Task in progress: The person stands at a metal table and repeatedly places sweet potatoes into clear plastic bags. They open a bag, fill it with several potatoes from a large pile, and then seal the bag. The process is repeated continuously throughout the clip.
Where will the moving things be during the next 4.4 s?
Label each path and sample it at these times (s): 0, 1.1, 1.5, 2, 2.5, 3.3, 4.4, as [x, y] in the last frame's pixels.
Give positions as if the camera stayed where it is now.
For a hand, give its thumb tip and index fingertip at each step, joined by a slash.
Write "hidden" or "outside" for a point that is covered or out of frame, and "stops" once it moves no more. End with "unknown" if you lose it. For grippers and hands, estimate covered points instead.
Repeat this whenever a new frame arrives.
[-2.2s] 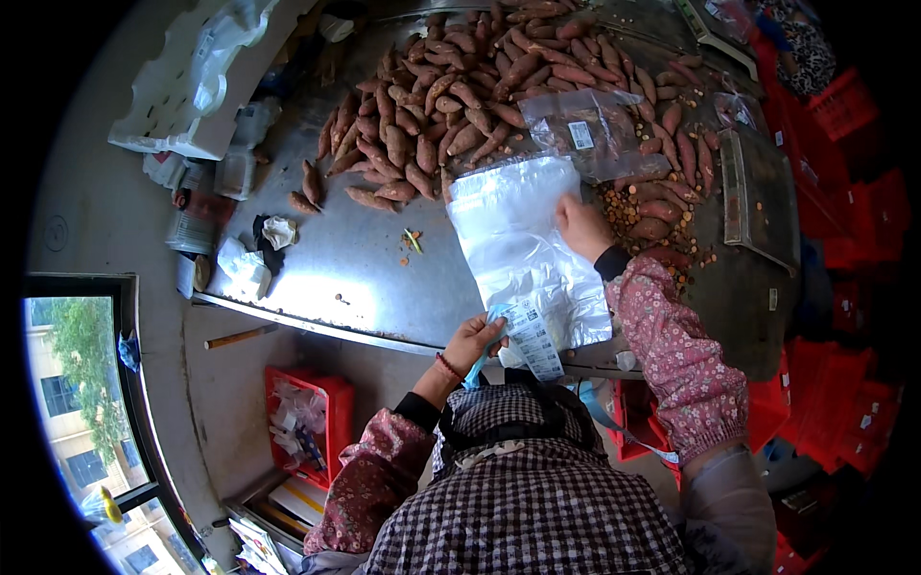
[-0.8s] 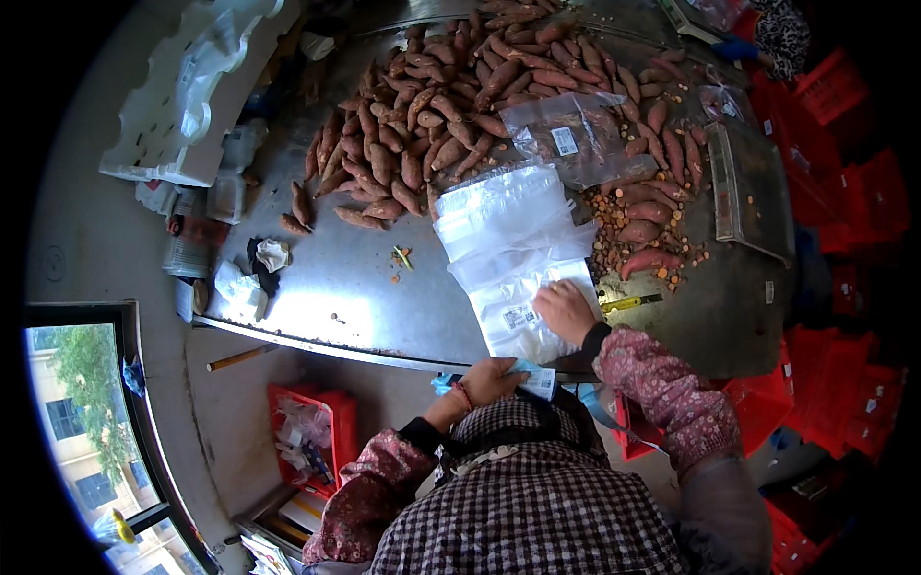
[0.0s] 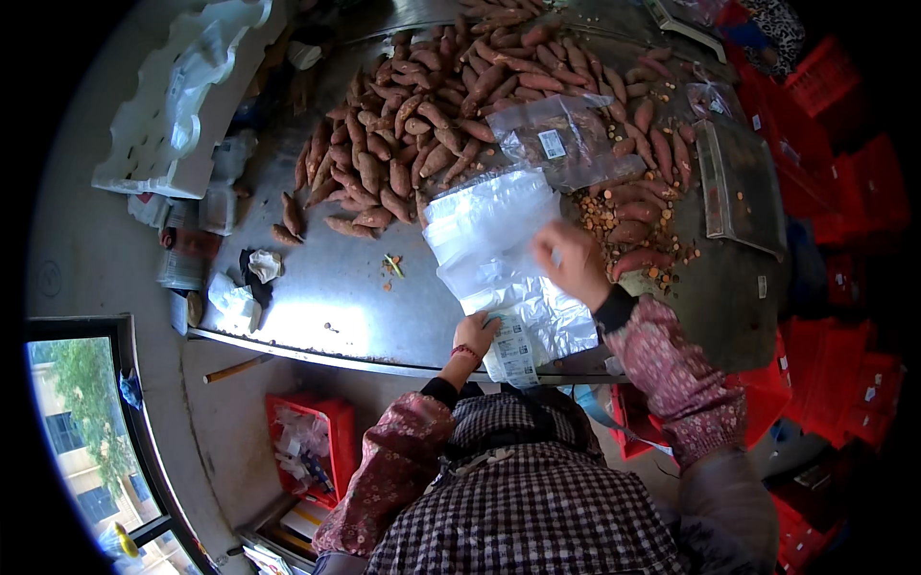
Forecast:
strip of printed labels on blue backing: [514, 352] [523, 393] [528, 401] [530, 366] [534, 363] [531, 390] [524, 363]
left hand: [501, 320]/[493, 324] [514, 391]/[504, 393] [519, 397]/[519, 392] [505, 317]/[495, 327] [518, 337]/[511, 348] [520, 386]/[522, 383] [486, 336]/[480, 338]
right hand: [533, 255]/[540, 255] [530, 312]/[533, 312] [535, 323]/[533, 318] [518, 336]/[507, 318] [534, 337]/[515, 317] [538, 320]/[536, 315] [531, 341]/[518, 318]

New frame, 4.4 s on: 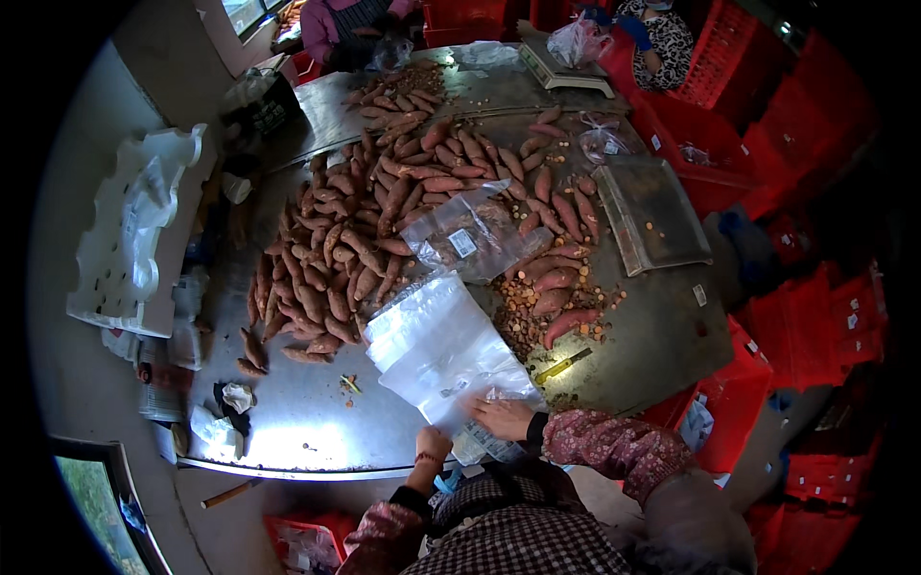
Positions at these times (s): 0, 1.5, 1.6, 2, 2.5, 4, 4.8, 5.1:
strip of printed labels on blue backing: [489, 443] [482, 433] [481, 435] [486, 437] [502, 444] [514, 468] [498, 451] [495, 429]
left hand: [449, 428]/[445, 431] [465, 419]/[460, 426] [460, 411]/[453, 418] [458, 423]/[456, 432] [482, 440]/[482, 444] [502, 469]/[497, 467] [486, 454]/[487, 450] [472, 416]/[465, 422]
right hand: [488, 423]/[471, 406] [462, 344]/[461, 341] [458, 383]/[455, 378] [486, 423]/[468, 408] [499, 414]/[473, 404] [489, 418]/[481, 409] [474, 369]/[476, 366] [479, 339]/[481, 337]

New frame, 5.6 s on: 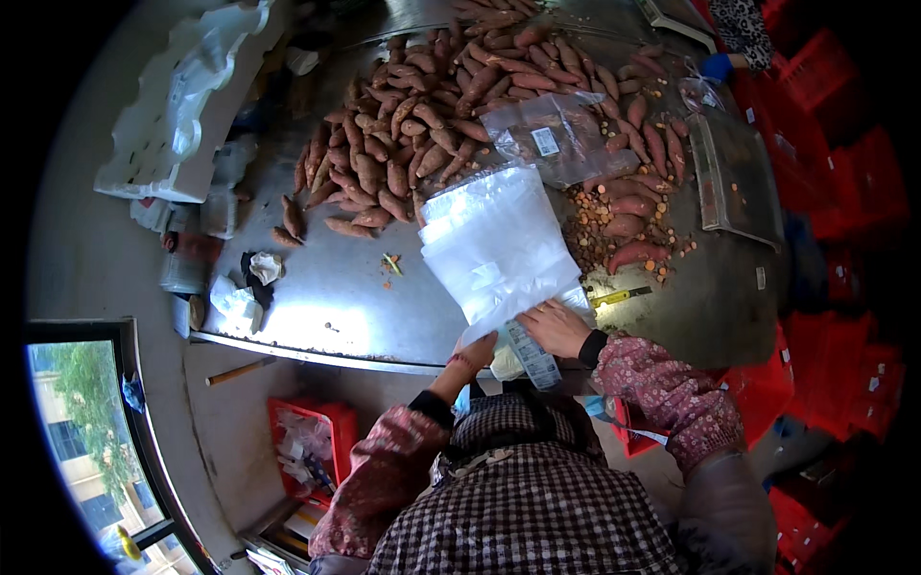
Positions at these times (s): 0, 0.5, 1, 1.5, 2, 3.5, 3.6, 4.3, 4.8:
strip of printed labels on blue backing: [532, 355] [543, 380] [521, 350] [526, 352] [540, 393] [542, 395] [542, 395] [533, 351] [545, 376]
left hand: [499, 334]/[496, 331] [534, 379]/[523, 381] [506, 325]/[497, 333] [504, 344]/[491, 352] [528, 387]/[522, 383] [528, 388]/[522, 389] [527, 389]/[523, 389] [501, 327]/[493, 332] [534, 369]/[525, 372]
right hand: [533, 334]/[524, 318] [542, 339]/[532, 323] [510, 236]/[515, 232] [538, 335]/[518, 316] [528, 319]/[524, 315] [533, 227]/[534, 225] [534, 224]/[536, 223] [541, 330]/[523, 310] [542, 330]/[528, 310]

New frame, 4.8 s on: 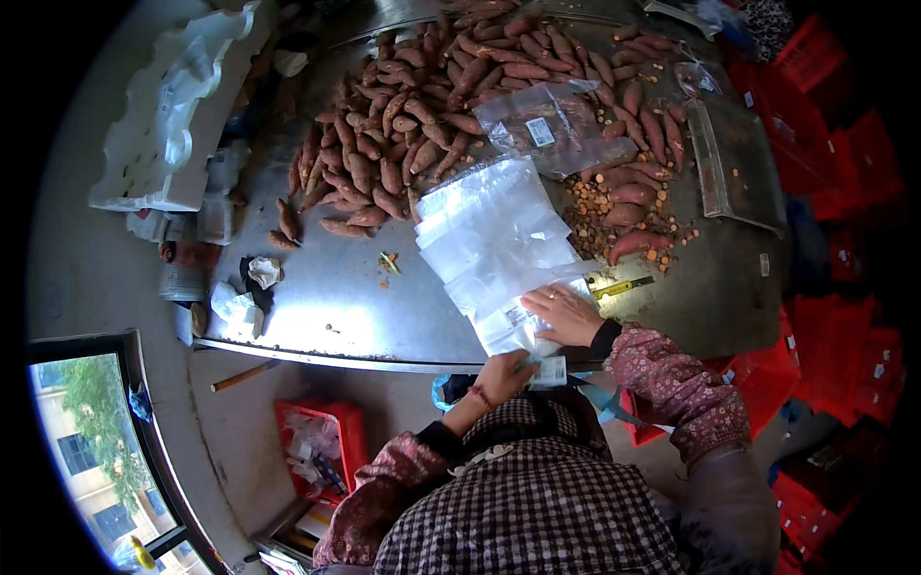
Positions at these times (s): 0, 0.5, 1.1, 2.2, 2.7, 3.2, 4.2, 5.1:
strip of printed labels on blue backing: [547, 371] [520, 349] [534, 358] [524, 344] [527, 357] [518, 337] [516, 339] [559, 349]
left hand: [536, 364]/[527, 368] [502, 320]/[491, 325] [520, 332]/[506, 344] [499, 335]/[489, 344] [522, 365]/[510, 368] [510, 323]/[507, 322] [506, 347]/[501, 350] [510, 344]/[512, 328]
right hand: [542, 324]/[528, 304] [523, 270]/[524, 261] [538, 332]/[521, 317] [540, 340]/[523, 322] [546, 335]/[529, 318] [515, 218]/[521, 214] [541, 319]/[528, 304] [539, 341]/[545, 329]

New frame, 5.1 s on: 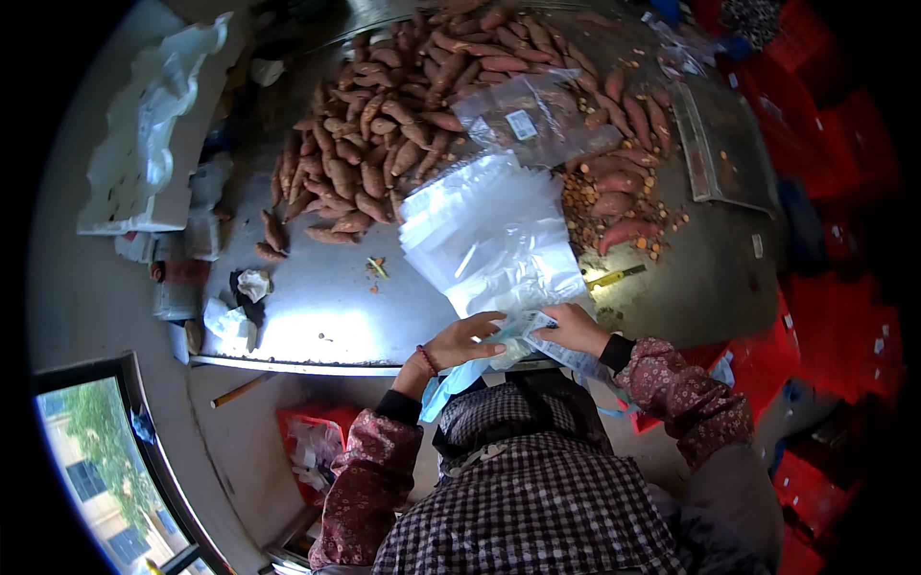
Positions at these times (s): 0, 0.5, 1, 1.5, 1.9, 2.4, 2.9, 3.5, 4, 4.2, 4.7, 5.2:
strip of printed labels on blue backing: [554, 345] [557, 330] [544, 396] [535, 353] [526, 348] [516, 363] [526, 350] [526, 376] [515, 344] [519, 350] [514, 359] [523, 345]
left hand: [504, 343]/[506, 326] [442, 243]/[443, 241] [504, 319]/[499, 312] [511, 314]/[492, 302] [510, 325]/[493, 328] [508, 360]/[502, 359] [500, 317]/[490, 312] [516, 367]/[503, 368] [499, 316]/[490, 309] [501, 311]/[492, 305] [504, 353]/[495, 355] [502, 312]/[490, 317]
right hand: [534, 337]/[539, 325] [645, 443]/[638, 432] [611, 495]/[618, 489] [524, 324]/[510, 302] [530, 323]/[512, 302] [521, 281]/[523, 281] [522, 333]/[508, 311] [536, 334]/[521, 315] [517, 242]/[522, 240] [518, 338]/[519, 329] [522, 306]/[503, 288] [541, 321]/[526, 305]

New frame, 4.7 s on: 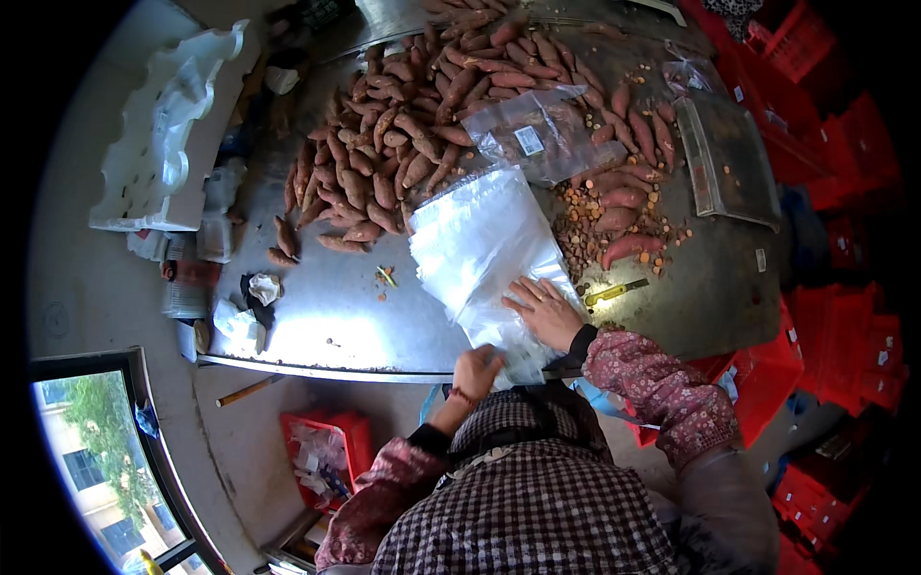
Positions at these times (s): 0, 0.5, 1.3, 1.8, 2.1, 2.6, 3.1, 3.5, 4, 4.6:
strip of printed labels on blue backing: [518, 368] [527, 354] [538, 403] [525, 367] [522, 368] [526, 369] [538, 383] [544, 354] [542, 321] [536, 388]
left hand: [508, 362]/[500, 363] [507, 322]/[496, 327] [531, 396]/[519, 396] [511, 334]/[502, 332] [500, 350]/[500, 339] [524, 353]/[520, 347] [532, 375]/[527, 368] [538, 333]/[530, 335] [508, 286]/[509, 286] [539, 366]/[527, 371]
right hand: [527, 316]/[509, 298] [545, 331]/[531, 316] [542, 328]/[538, 315] [521, 351]/[519, 342] [535, 359]/[530, 348] [541, 357]/[533, 349] [531, 309]/[527, 294] [538, 297]/[537, 277] [569, 307]/[576, 303] [558, 341]/[557, 331]

